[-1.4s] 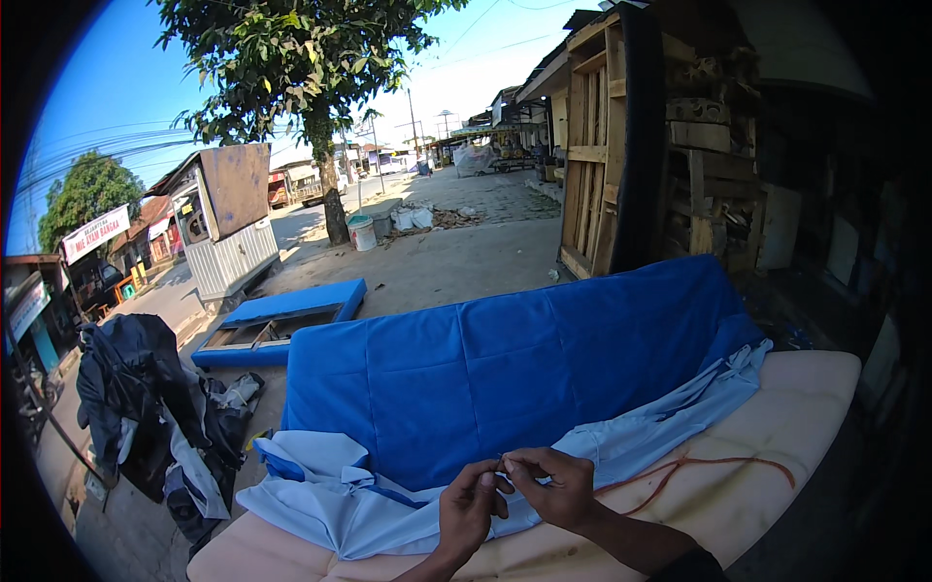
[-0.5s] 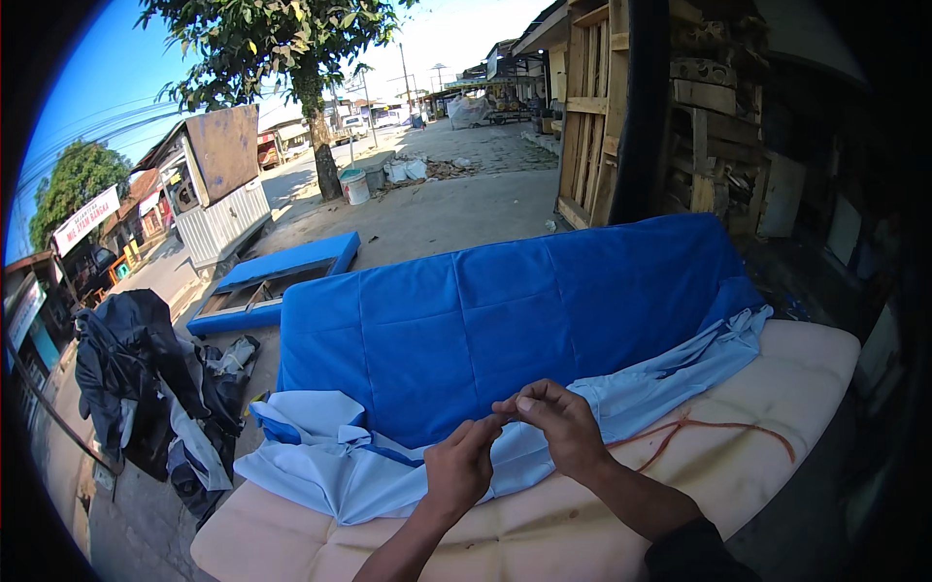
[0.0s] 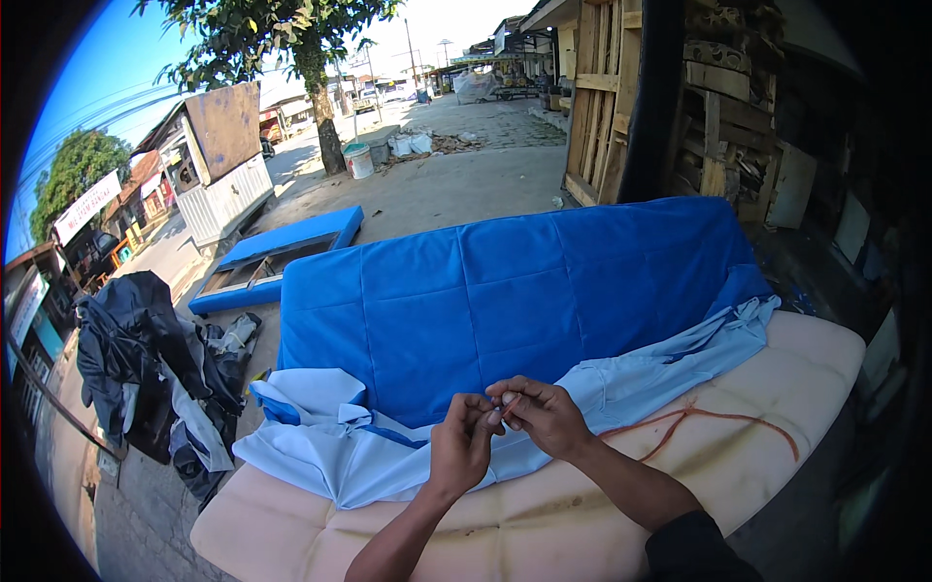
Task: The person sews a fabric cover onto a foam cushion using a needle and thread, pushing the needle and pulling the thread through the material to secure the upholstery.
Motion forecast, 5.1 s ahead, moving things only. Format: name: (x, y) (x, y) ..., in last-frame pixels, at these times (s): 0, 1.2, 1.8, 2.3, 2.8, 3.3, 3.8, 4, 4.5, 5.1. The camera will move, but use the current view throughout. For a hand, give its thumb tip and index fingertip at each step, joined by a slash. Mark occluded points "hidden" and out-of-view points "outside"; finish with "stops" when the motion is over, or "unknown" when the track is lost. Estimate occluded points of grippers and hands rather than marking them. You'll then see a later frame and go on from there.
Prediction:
long needle with thread: (501, 409) (506, 437) (503, 440) (501, 444) (505, 467) (505, 486) (497, 473) (505, 484) (386, 564) (445, 506)
light blue fabric cover: (517, 451) (505, 441) (504, 439) (506, 444) (490, 439) (496, 433) (491, 430) (490, 442) (484, 452) (484, 452)
left hand: (491, 409)/(485, 407) (496, 475)/(482, 461) (496, 474)/(486, 461) (496, 476)/(489, 462) (499, 486)/(500, 476) (499, 484)/(490, 481) (506, 485)/(487, 489) (500, 504)/(485, 514) outside (430, 528)/(417, 537)
right hand: (509, 396)/(493, 388) (522, 395)/(516, 401) (518, 398)/(513, 404) (514, 404)/(509, 410) (507, 427)/(506, 435) (500, 455)/(500, 462) (500, 445)/(498, 453) (508, 432)/(502, 449) (495, 423)/(497, 431) (522, 450)/(515, 452)

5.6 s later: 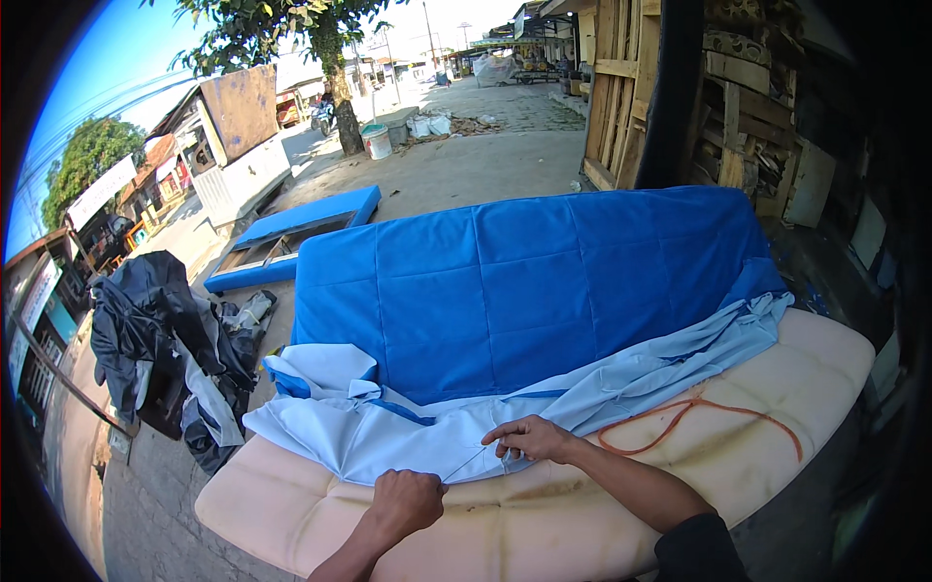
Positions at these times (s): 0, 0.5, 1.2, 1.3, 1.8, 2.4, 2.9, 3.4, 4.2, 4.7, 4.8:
long needle with thread: (463, 466) (477, 456) (565, 414) (526, 453) (510, 488) (507, 500) hidden hidden hidden hidden hidden
pale pink foam cushion: (532, 509) (532, 509) (532, 509) (532, 509) (532, 509) (532, 509) (526, 423) (520, 411) (517, 451) stops
left hand: (441, 490)/(428, 497) (462, 482)/(448, 485) (459, 487)/(455, 470) (459, 495)/(454, 480) (452, 497)/(446, 484) outside/(414, 579) (399, 411)/(397, 397) (397, 383)/(401, 377) (411, 449)/(399, 460) (443, 516)/(428, 519) (497, 543)/(486, 537)
right hand: (504, 442)/(484, 440) (496, 444)/(489, 440) (584, 402)/(588, 409) (544, 443)/(550, 443) (534, 471)/(537, 463) (515, 503)/(511, 495) (512, 539)/(508, 523) (490, 487)/(495, 489) (504, 556)/(512, 546) (471, 498)/(477, 494) (470, 500)/(476, 498)

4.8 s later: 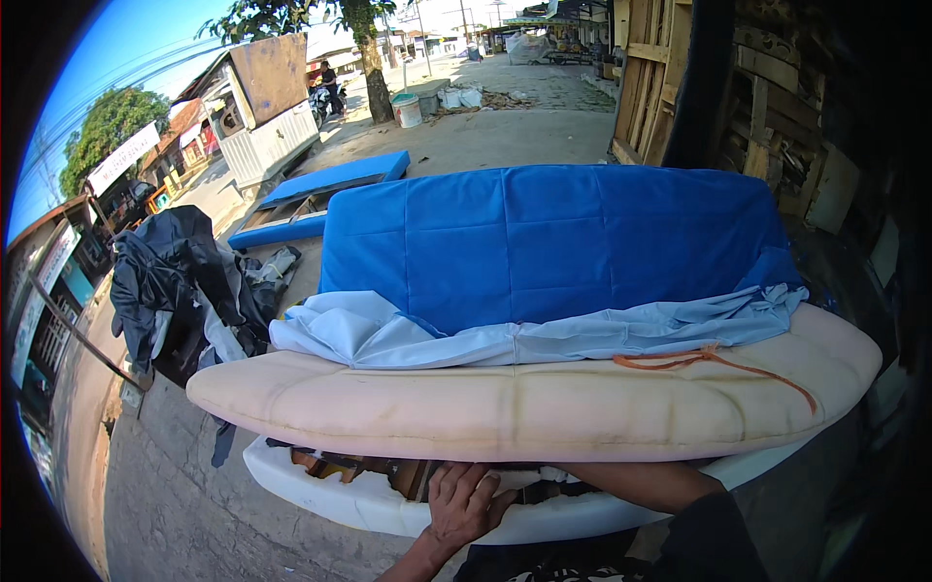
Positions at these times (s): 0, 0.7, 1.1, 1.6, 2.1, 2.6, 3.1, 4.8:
long needle with thread: hidden hidden hidden (523, 510) (567, 527) (651, 380) (761, 347) hidden
pale pink foam cushion: (527, 409) (537, 440) (530, 419) (533, 427) (673, 417) stops
orange cord: (706, 354) (706, 354) (706, 354) (706, 354) (706, 354) (710, 370) (737, 357) (450, 175)
left hand: (506, 483)/(496, 475) (478, 508)/(483, 486) (491, 438)/(509, 435) (448, 533)/(457, 530) (361, 572)/(373, 562) (555, 450)/(570, 436) (698, 386)/(696, 384) (458, 208)/(452, 196)
right hand: (482, 446)/(488, 445) (519, 496)/(515, 499) (519, 567)/(509, 555) (546, 495)/(533, 486) (596, 540)/(582, 519) (666, 407)/(666, 399) (748, 378)/(759, 363) (845, 491)/(848, 484)

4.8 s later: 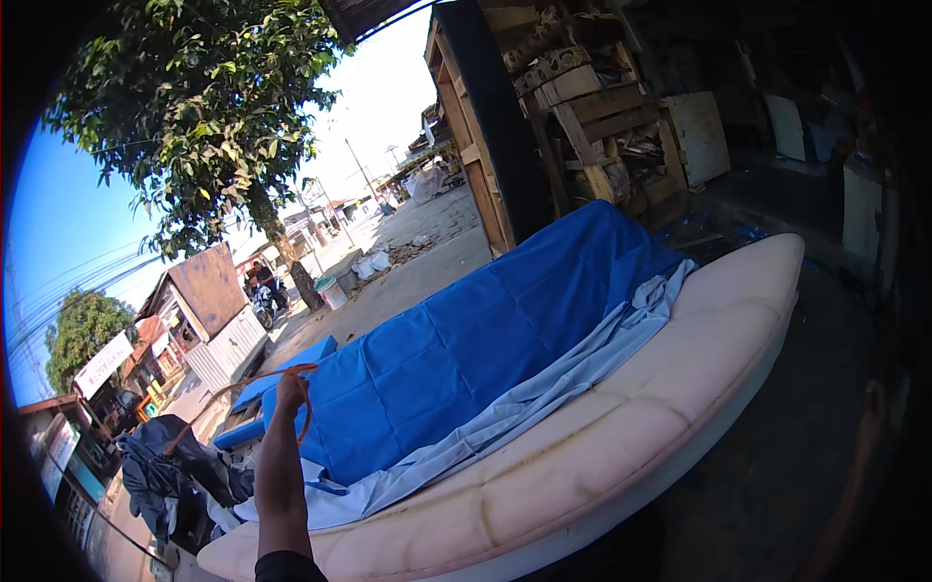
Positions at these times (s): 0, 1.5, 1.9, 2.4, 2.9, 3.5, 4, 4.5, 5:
long needle with thread: hidden (599, 375) (616, 375) (645, 344) (571, 368) (455, 396) (504, 380) (501, 419) (497, 410)
orange cord: (291, 371) (403, 455) stops
left hand: (310, 389)/(305, 381) (389, 521)/(402, 521) (290, 522)/(296, 524) (303, 537)/(308, 537) (283, 544)/(288, 542) (446, 400)/(451, 390) (420, 430)/(420, 426) (411, 396)/(407, 392) (420, 394)/(420, 394)
right hand: (856, 394)/(856, 381) (607, 385)/(613, 384) (626, 385)/(631, 384) (656, 356)/(659, 356) (646, 305)/(650, 304) (457, 398)/(467, 392) (505, 392)/(511, 387) (499, 420)/(505, 416) (570, 380)/(577, 379)

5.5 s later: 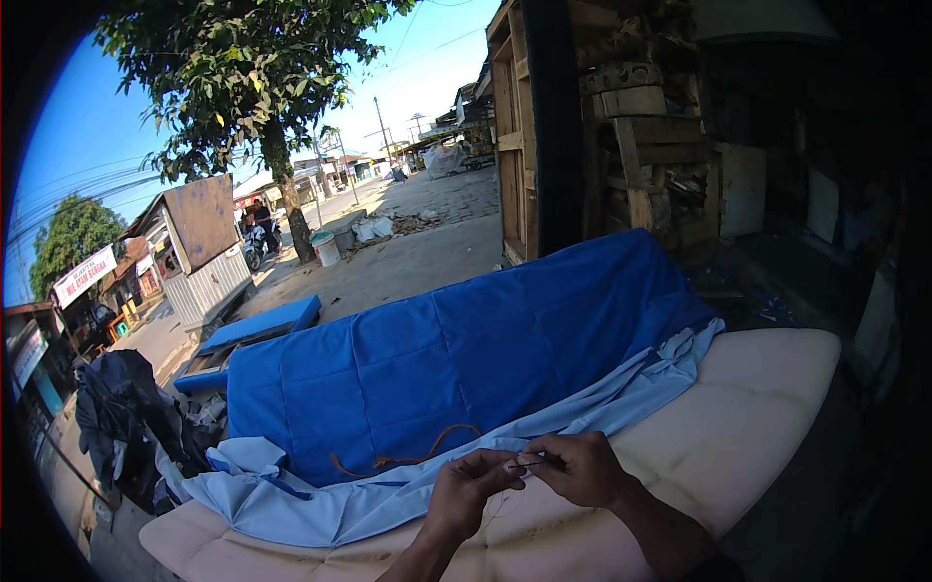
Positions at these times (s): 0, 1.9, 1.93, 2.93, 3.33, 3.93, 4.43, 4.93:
long needle with thread: (527, 464) (496, 466) (496, 466) (492, 472) (488, 480) (549, 434) (480, 447) (487, 491)
light blue fabric cover: (481, 448) (481, 448) (481, 448) (481, 448) (481, 448) (470, 471) (434, 478) (466, 483)
left hand: (514, 465)/(518, 462) (473, 467)/(476, 466) (472, 467)/(475, 466) (474, 471)/(477, 468) (474, 471)/(474, 469) (469, 498)/(462, 494) (471, 490)/(471, 488) (490, 525)/(486, 519)
right hand: (525, 462)/(529, 454) (509, 478)/(502, 462) (509, 478)/(502, 462) (507, 484)/(498, 468) (503, 487)/(499, 479) (551, 407)/(550, 408) (477, 426)/(477, 427) (475, 458)/(476, 462)

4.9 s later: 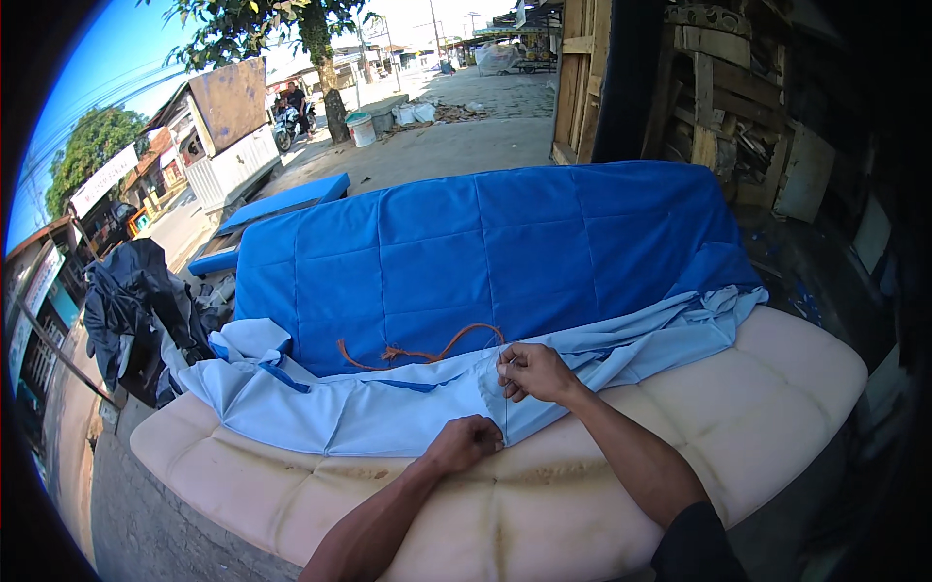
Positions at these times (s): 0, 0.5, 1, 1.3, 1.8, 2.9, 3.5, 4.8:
long needle with thread: (505, 407) (507, 413) (505, 413) (507, 413) (507, 416) (513, 447) (500, 438) (558, 530)
left hand: (500, 447)/(496, 439) (499, 448)/(501, 443) (500, 448)/(500, 442) (500, 448)/(501, 442) (500, 447)/(501, 440) (500, 441)/(503, 436) (496, 425)/(493, 420) (465, 370)/(469, 384)
right hand: (500, 367)/(500, 371) (502, 373)/(500, 376) (499, 374)/(497, 377) (500, 374)/(499, 376) (498, 377)/(496, 379) (502, 415)/(502, 420) (496, 434)/(520, 437) (583, 559)/(591, 560)

